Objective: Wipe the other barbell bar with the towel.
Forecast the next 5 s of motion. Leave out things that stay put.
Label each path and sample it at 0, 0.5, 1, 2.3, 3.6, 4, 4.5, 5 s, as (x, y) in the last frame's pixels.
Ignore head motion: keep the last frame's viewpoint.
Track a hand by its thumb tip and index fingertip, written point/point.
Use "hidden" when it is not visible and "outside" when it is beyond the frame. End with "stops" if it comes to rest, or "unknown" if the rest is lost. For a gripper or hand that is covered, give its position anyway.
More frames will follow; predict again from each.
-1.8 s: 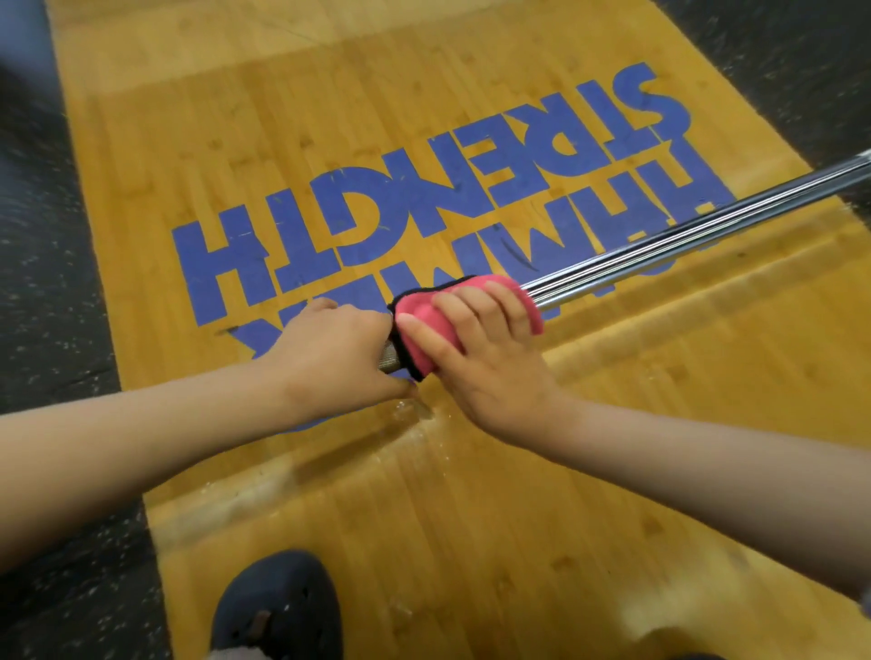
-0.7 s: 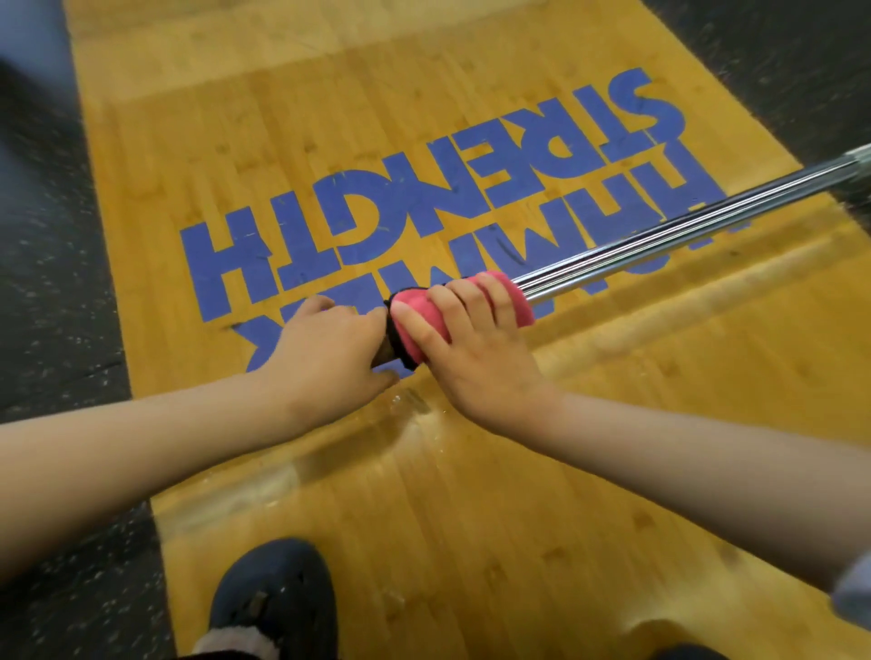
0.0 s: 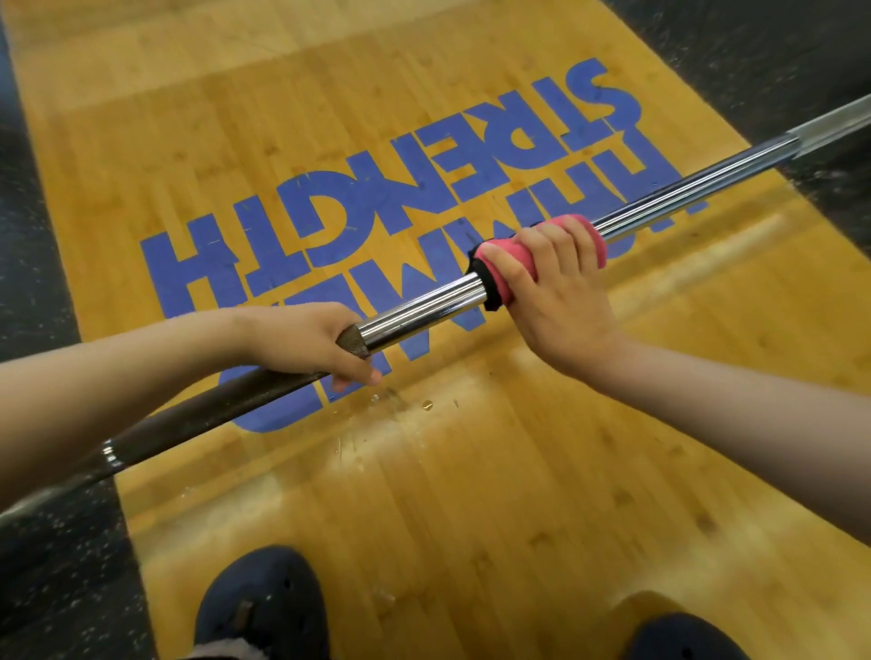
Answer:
pink towel with black trim: (536, 259) (421, 312) (544, 253) (518, 266) (422, 317) (565, 246) (425, 315) (550, 252)
chrome barbell with black plates: (606, 229) (572, 246) (616, 222) (596, 230) (574, 247) (575, 242) stops
left hand: (389, 376)/(354, 377) (378, 341)/(343, 349) (389, 377)/(353, 372) (393, 375)/(371, 352) (382, 343)/(357, 339) (378, 389)/(366, 383) (384, 360)/(363, 344) (382, 386)/(377, 390)
right hand: (518, 274)/(495, 233) (417, 329)/(378, 286) (533, 262)/(515, 226) (504, 283)/(476, 247) (417, 336)/(371, 296) (555, 260)/(524, 223) (410, 331)/(370, 297) (541, 262)/(506, 230)

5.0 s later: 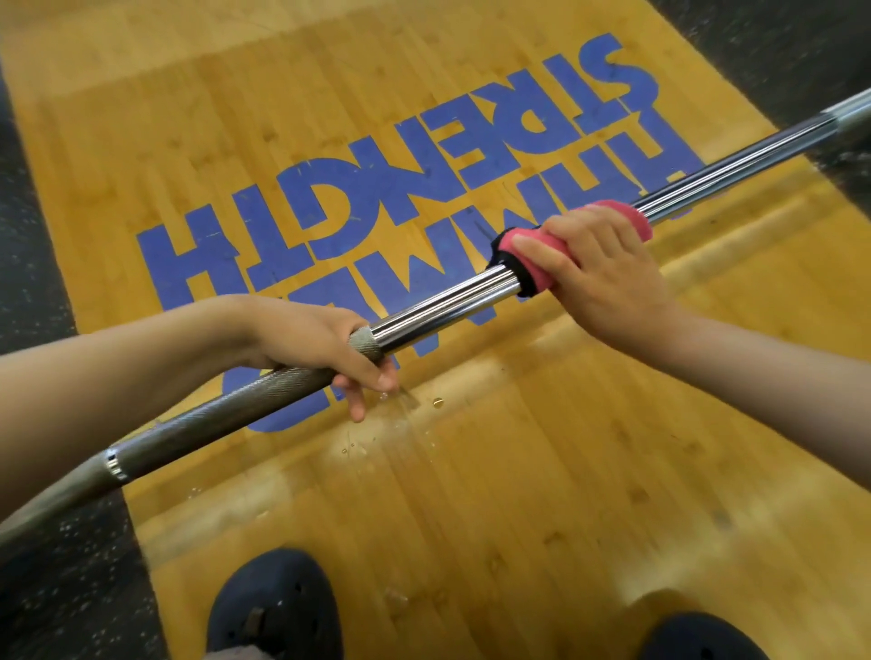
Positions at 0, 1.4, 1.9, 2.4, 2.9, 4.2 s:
pink towel with black trim: (569, 245) (518, 275) (511, 277) (583, 239) (445, 313) (708, 189)
left hand: (394, 388)/(388, 392) (412, 384)/(367, 361) (410, 375)/(366, 376) (402, 388)/(364, 379) (413, 370)/(381, 362) (579, 267)/(551, 261)
right hand: (558, 255)/(523, 222) (485, 286)/(469, 249) (502, 283)/(462, 252) (546, 252)/(540, 219) (439, 317)/(392, 291) (673, 209)/(660, 169)

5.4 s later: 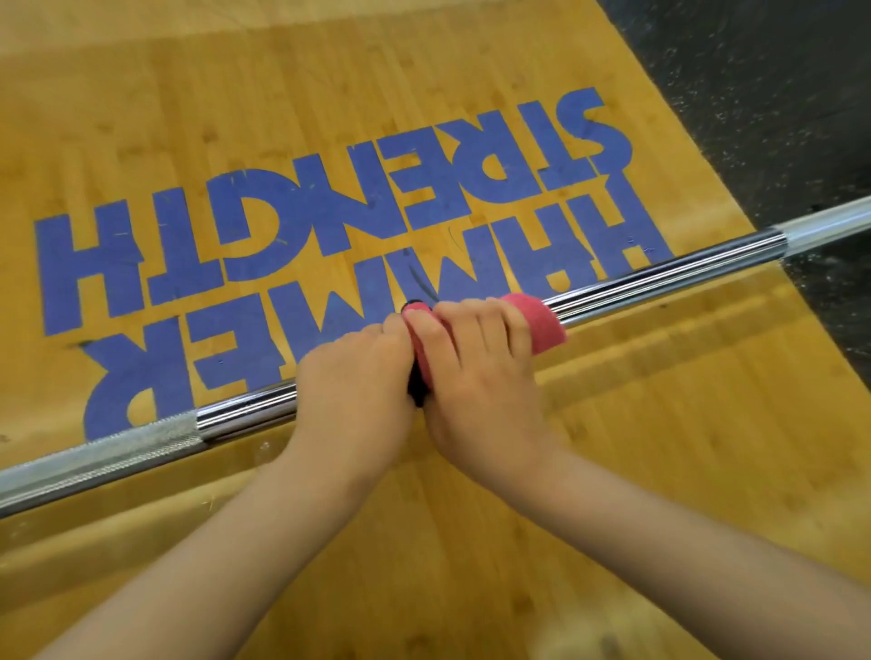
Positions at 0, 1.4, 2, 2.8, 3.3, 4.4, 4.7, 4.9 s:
pink towel with black trim: (483, 335) (658, 280) (509, 332) (494, 341) (647, 288) (594, 304) (516, 337) (631, 296)
left hand: (403, 358)/(406, 338) (461, 390)/(412, 383) (411, 347)/(407, 346) (386, 387)/(398, 370) (459, 399)/(415, 386) (423, 385)/(403, 368) (439, 364)/(409, 361) (469, 395)/(414, 383)
right hand: (440, 360)/(423, 309) (613, 301)/(607, 255) (480, 342)/(453, 304) (458, 352)/(439, 308) (609, 299)/(608, 264) (563, 317)/(549, 278) (499, 342)/(473, 304) (607, 304)/(594, 263)

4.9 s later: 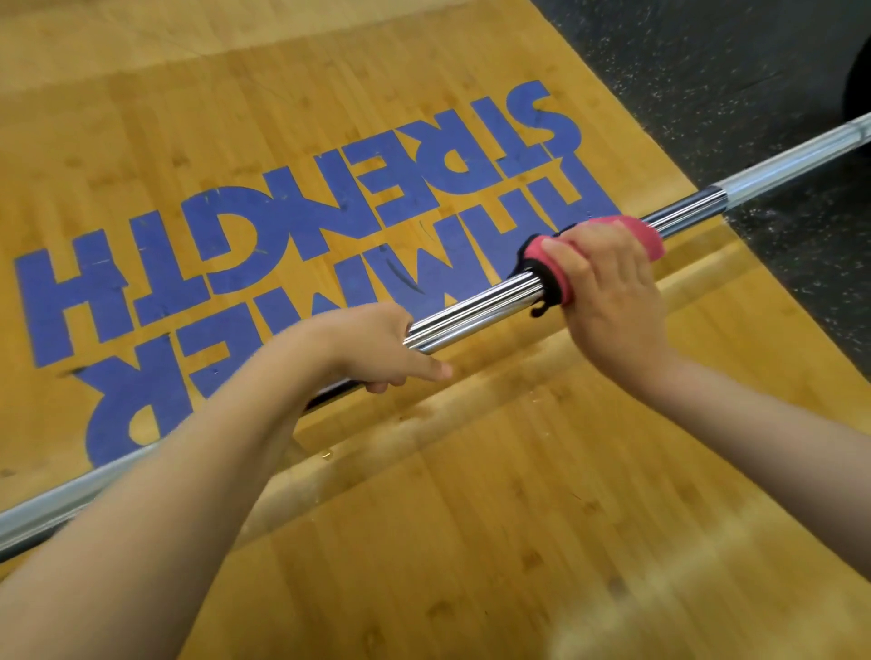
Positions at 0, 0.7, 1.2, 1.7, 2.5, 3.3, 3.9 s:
pink towel with black trim: (591, 256) (527, 285) (507, 289) (577, 259) (515, 290) (546, 274) (704, 200)
chrome barbell with black plates: (470, 314) (459, 322) (445, 331) (470, 309) (480, 312) (478, 309) (523, 290)
left hand: (456, 363)/(404, 359) (440, 349)/(406, 341) (389, 391)/(385, 355) (440, 372)/(390, 370) (480, 343)/(461, 288) (519, 310)/(490, 280) (693, 232)/(659, 181)
right hand: (571, 267)/(553, 229) (519, 316)/(490, 261) (478, 361)/(471, 287) (563, 294)/(555, 227) (477, 352)/(467, 288) (530, 345)/(498, 284) (693, 258)/(680, 193)

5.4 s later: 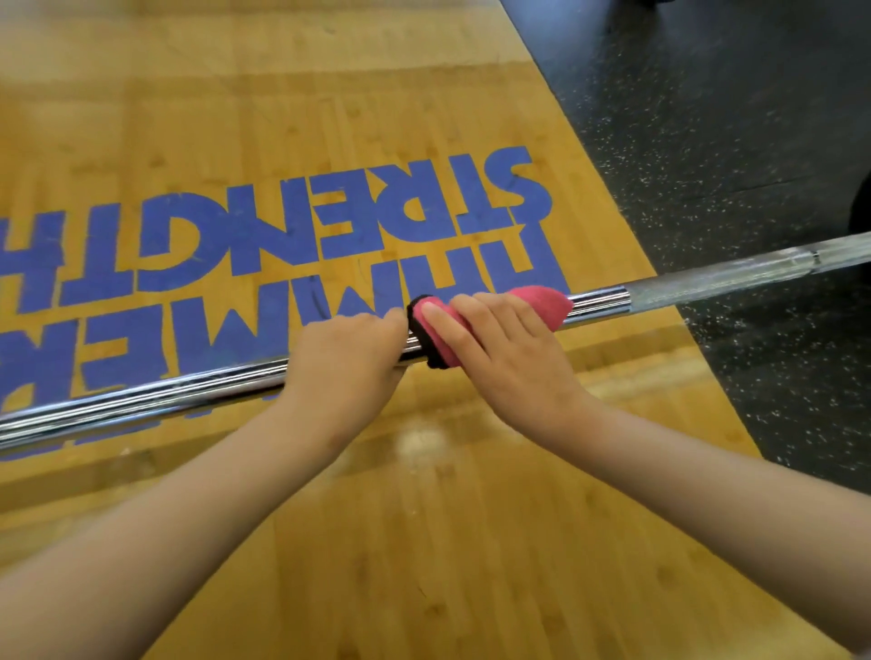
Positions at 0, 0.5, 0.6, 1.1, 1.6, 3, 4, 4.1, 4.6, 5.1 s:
pink towel with black trim: (487, 320) (573, 302) (551, 305) (549, 306) (533, 312) (554, 311) (597, 305) (598, 306) (490, 324) (594, 303)
chrome barbell with black plates: (283, 377) (318, 358) (283, 377) (274, 375) (274, 373) (295, 368) (318, 374) (316, 374) (293, 372) (327, 361)
left hand: (400, 349)/(383, 340) (419, 365)/(386, 353) (401, 366)/(386, 348) (425, 345)/(390, 340) (409, 354)/(388, 339) (433, 364)/(393, 357) (436, 380)/(399, 367) (436, 385)/(398, 372) (369, 364)/(373, 350) (428, 381)/(389, 370)
right hand: (477, 329)/(442, 290) (555, 340)/(543, 286) (531, 331)/(513, 287) (527, 323)/(525, 278) (504, 326)/(492, 285) (530, 319)/(520, 276) (570, 311)/(559, 270) (569, 314)/(559, 272) (486, 328)/(449, 293) (560, 310)/(556, 269)

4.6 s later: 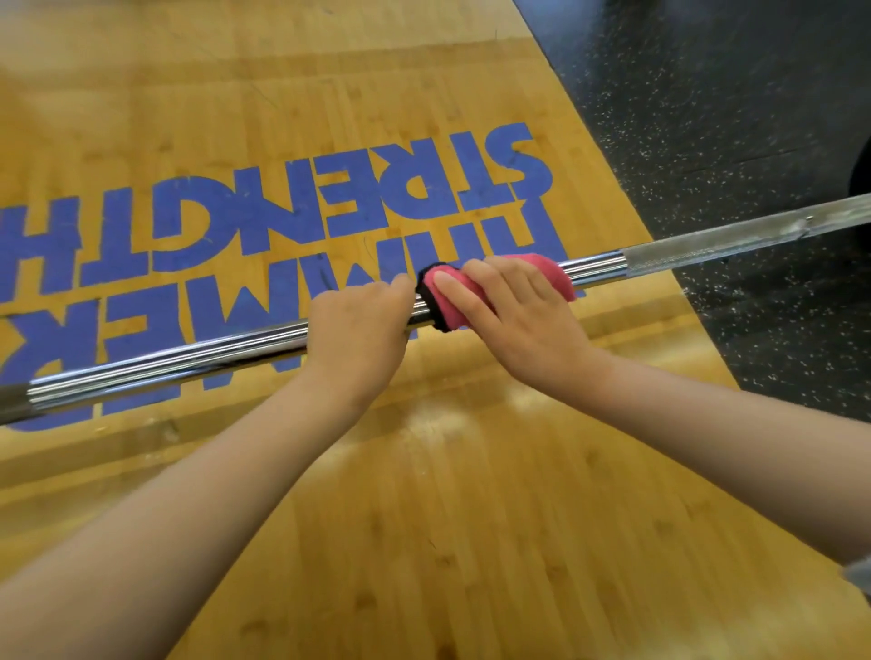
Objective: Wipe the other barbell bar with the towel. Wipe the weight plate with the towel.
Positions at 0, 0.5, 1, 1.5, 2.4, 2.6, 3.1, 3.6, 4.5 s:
pink towel with black trim: (493, 288) (593, 267) (498, 288) (560, 274) (571, 274) (501, 289) (451, 296) (482, 281) (723, 211)
chrome barbell with black plates: (306, 339) (337, 329) (303, 337) (330, 327) stops
left hand: (378, 331)/(382, 315) (434, 345)/(397, 336) (399, 311)/(387, 310) (416, 327)/(389, 315) (435, 345)/(403, 329) (448, 339)/(417, 303) (457, 294)/(453, 272) (471, 274)/(486, 237) (705, 192)/(690, 166)
right hand: (489, 293)/(453, 259) (560, 276)/(556, 235) (488, 292)/(453, 259) (524, 290)/(512, 246) (536, 282)/(526, 244) (468, 296)/(448, 258) (462, 318)/(450, 255) (521, 292)/(532, 223) (792, 194)/(797, 153)

